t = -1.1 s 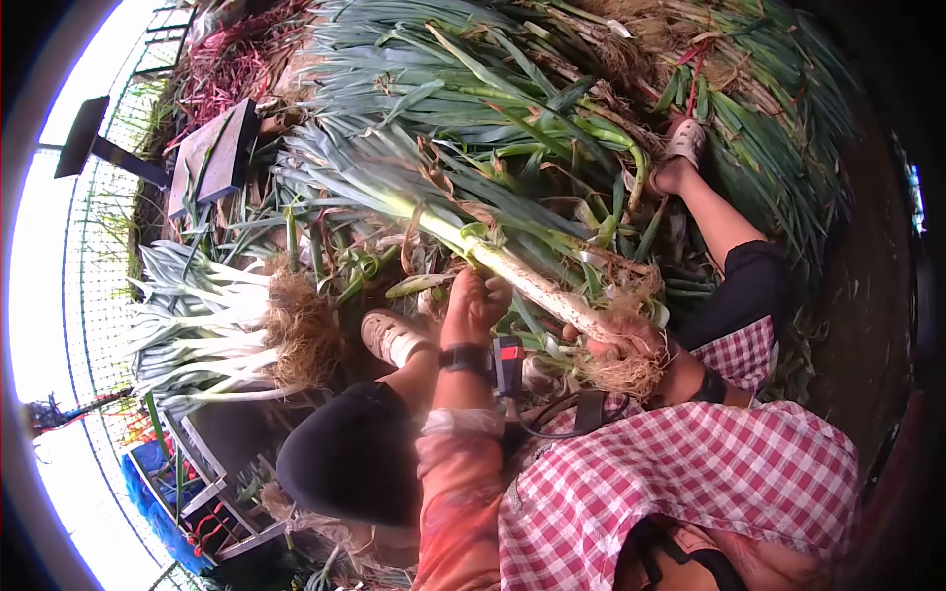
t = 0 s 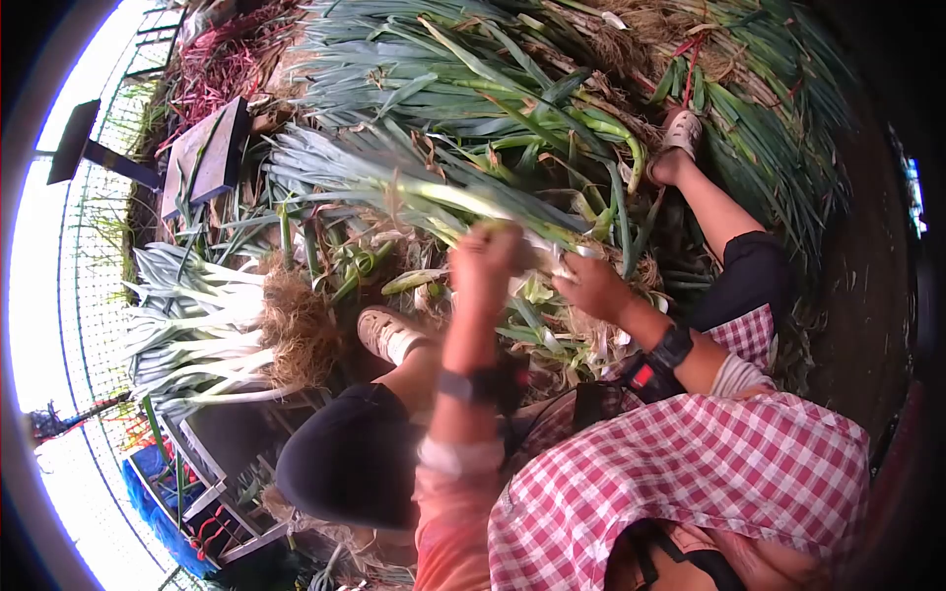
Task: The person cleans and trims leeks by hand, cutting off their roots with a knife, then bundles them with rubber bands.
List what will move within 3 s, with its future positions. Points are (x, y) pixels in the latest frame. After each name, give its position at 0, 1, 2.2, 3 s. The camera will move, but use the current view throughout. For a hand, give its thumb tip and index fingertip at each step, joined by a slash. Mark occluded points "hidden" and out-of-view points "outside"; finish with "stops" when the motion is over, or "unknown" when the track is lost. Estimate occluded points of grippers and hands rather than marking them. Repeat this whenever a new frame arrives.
long white-stemmed leek: (451, 199) (481, 153) (351, 233) hidden
small knife: (559, 266) (604, 274) (607, 331) (542, 283)
left hand: (518, 231)/(524, 247) (298, 218)/(297, 221) (315, 199)/(327, 203) (164, 384)/(167, 373)
right hand: (558, 282)/(563, 271) (599, 291)/(598, 260) (629, 348)/(632, 365) (559, 302)/(562, 290)

